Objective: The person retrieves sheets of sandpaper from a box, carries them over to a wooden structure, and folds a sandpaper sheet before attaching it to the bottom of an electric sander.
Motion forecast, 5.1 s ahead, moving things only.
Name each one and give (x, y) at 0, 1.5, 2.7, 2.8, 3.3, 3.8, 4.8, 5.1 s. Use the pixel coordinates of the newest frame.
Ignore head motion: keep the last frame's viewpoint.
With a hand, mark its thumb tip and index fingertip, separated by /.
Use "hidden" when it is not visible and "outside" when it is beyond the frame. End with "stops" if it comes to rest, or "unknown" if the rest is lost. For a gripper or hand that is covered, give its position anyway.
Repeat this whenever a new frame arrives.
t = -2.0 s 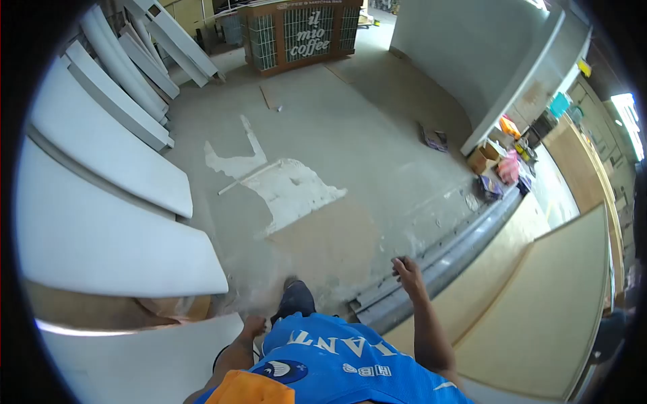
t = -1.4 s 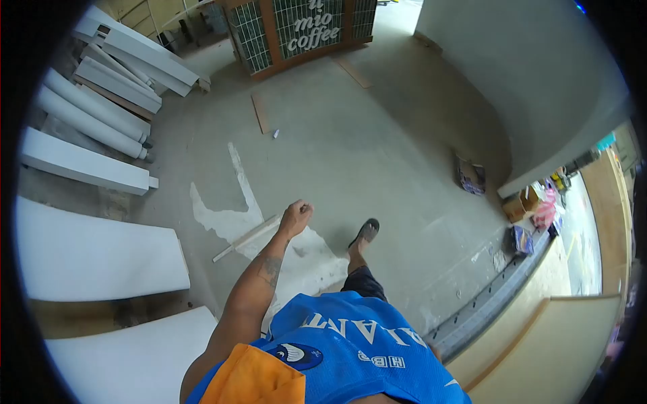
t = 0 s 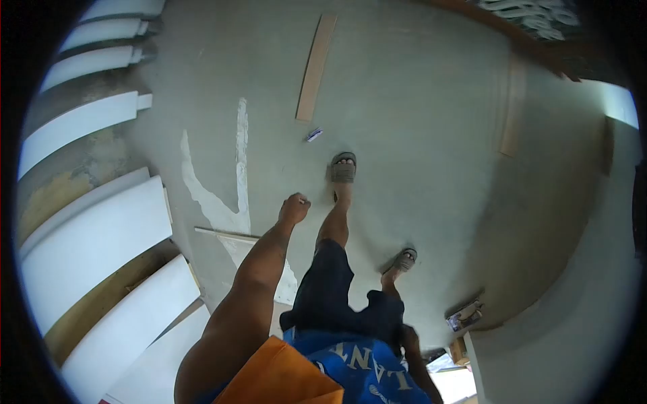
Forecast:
small purple and white packet: (314, 134) (447, 215) hidden hidden hidden hidden hidden hidden
left hand: (309, 201)/(305, 197) (561, 274)/(549, 266) unknown
right hand: (402, 324)/(400, 325) (571, 261)/(558, 263) unknown

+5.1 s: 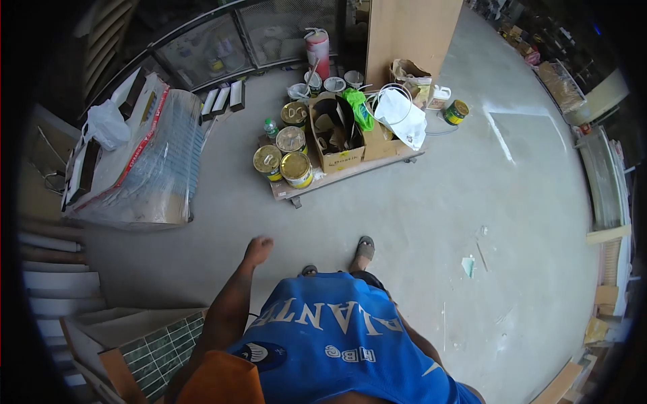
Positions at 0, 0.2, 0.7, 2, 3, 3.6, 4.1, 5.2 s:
stack of black sandpaper sheets: hidden hidden hidden hidden (346, 105) (337, 95) (326, 78) (330, 90)
curled sandpaper with tan printed backing: hidden hidden hidden (328, 106) (322, 108) (295, 110) (296, 113) hidden
left hand: (271, 239)/(270, 242) (278, 266)/(276, 272) (315, 199)/(311, 205) (339, 105)/(334, 111) (331, 118)/(329, 122) (294, 115)/(295, 121) (289, 119)/(289, 124) (340, 100)/(337, 102)
right hand: (371, 289)/(371, 288) (380, 263)/(379, 263) (388, 227)/(386, 228) (404, 162)/(404, 169) (352, 109)/(359, 113) (353, 95)/(354, 99) (351, 72)/(349, 73) (347, 96)/(346, 95)

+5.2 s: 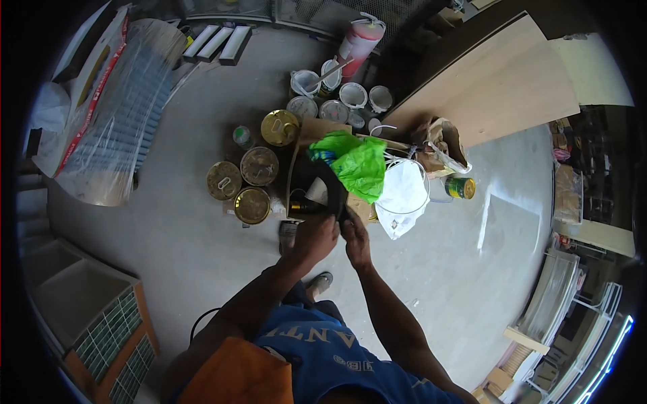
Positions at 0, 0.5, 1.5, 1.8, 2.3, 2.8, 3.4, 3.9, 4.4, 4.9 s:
green plastic bag: (356, 162) (356, 162) (338, 138) (341, 151) (311, 168) (311, 168) hidden hidden hidden hidden
stack of black sandpaper sheets: (332, 189) (344, 217) (363, 241) (377, 255) (371, 271) (333, 322) outside outside outside outside
strip of masking tape: hidden hidden hidden (364, 224) (364, 224) (284, 268) (245, 386) outside outside outside
left hand: (336, 223)/(329, 222) (350, 240)/(347, 234) (330, 160)/(324, 154) (342, 169)/(326, 175) (355, 209)/(348, 203) (293, 314)/(284, 311) outside outside outside outside
right hand: (350, 218)/(350, 203) (359, 226)/(358, 212) (393, 267)/(388, 246) (413, 285)/(403, 264) (412, 293)/(397, 280) (371, 312)/(349, 330) outside outside outside outside

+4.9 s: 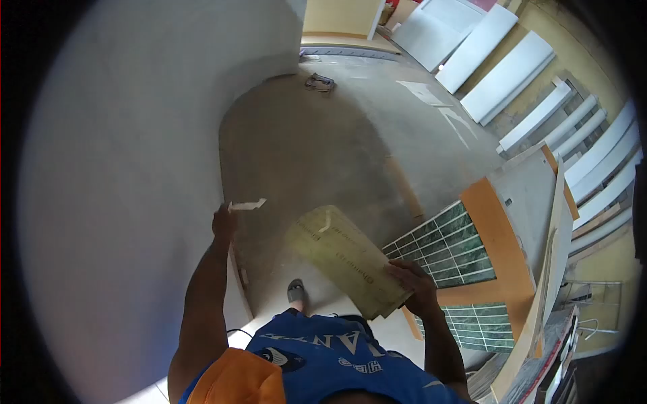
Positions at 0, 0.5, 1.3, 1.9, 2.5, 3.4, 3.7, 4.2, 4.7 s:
stack of black sandpaper sheets: (349, 261) (375, 135) (368, 51) (392, 37) (395, 25) (413, 27) (412, 20) (407, 17) (396, 10)
left hand: (236, 206)/(229, 207) (251, 146)/(244, 148) (358, 48)/(355, 50) (340, 55)/(336, 56) (352, 48)/(350, 49) (378, 40)/(378, 41) (402, 16)/(403, 19) (403, 13)/(403, 15) (393, 7)/(392, 9)
right hand: (389, 285)/(389, 266) (398, 153)/(397, 139) (383, 53)/(378, 46) (399, 40)/(399, 39) (399, 26)/(400, 29) (416, 26)/(415, 29) (418, 22)/(417, 24) (412, 18)/(412, 19) (400, 11)/(398, 12)

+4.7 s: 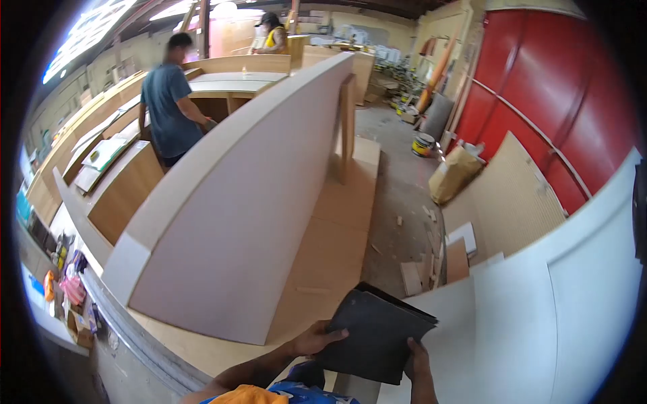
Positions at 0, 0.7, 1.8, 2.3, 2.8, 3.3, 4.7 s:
stack of black sandpaper sheets: (375, 334) (415, 187) (433, 117) (423, 101) (410, 91) (396, 79) (387, 70)
left hand: (344, 329)/(347, 325) (399, 155)/(405, 170) (426, 111)/(427, 115) (418, 96)/(417, 99) (406, 89)/(406, 92) (393, 78)/(393, 80) (384, 69)/(383, 70)
right hand: (411, 337)/(405, 330) (429, 204)/(426, 203) (443, 122)/(437, 123) (432, 100)/(431, 104) (435, 127)/(434, 128) (415, 95)/(415, 97) (395, 72)/(395, 74)

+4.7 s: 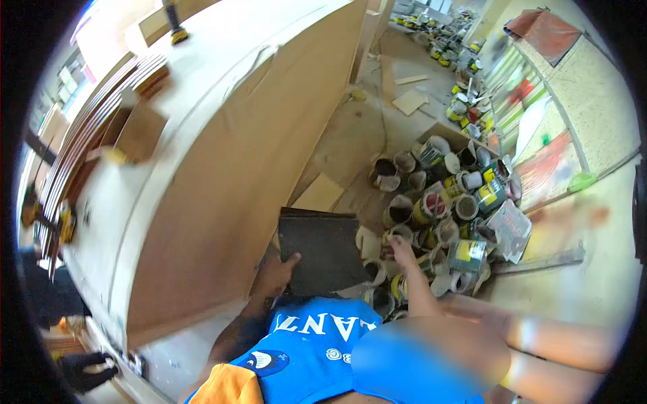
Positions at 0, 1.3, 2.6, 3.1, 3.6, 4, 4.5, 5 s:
stack of black sandpaper sheets: (321, 252) (435, 57) (411, 12) outside outside outside outside outside
left hand: (297, 253)/(290, 250) (431, 40)/(433, 48) (404, 5)/(406, 10) outside outside outside outside outside
right hand: (390, 233)/(389, 236) (450, 57)/(442, 57) (419, 9)/(418, 10) outside outside outside outside outside

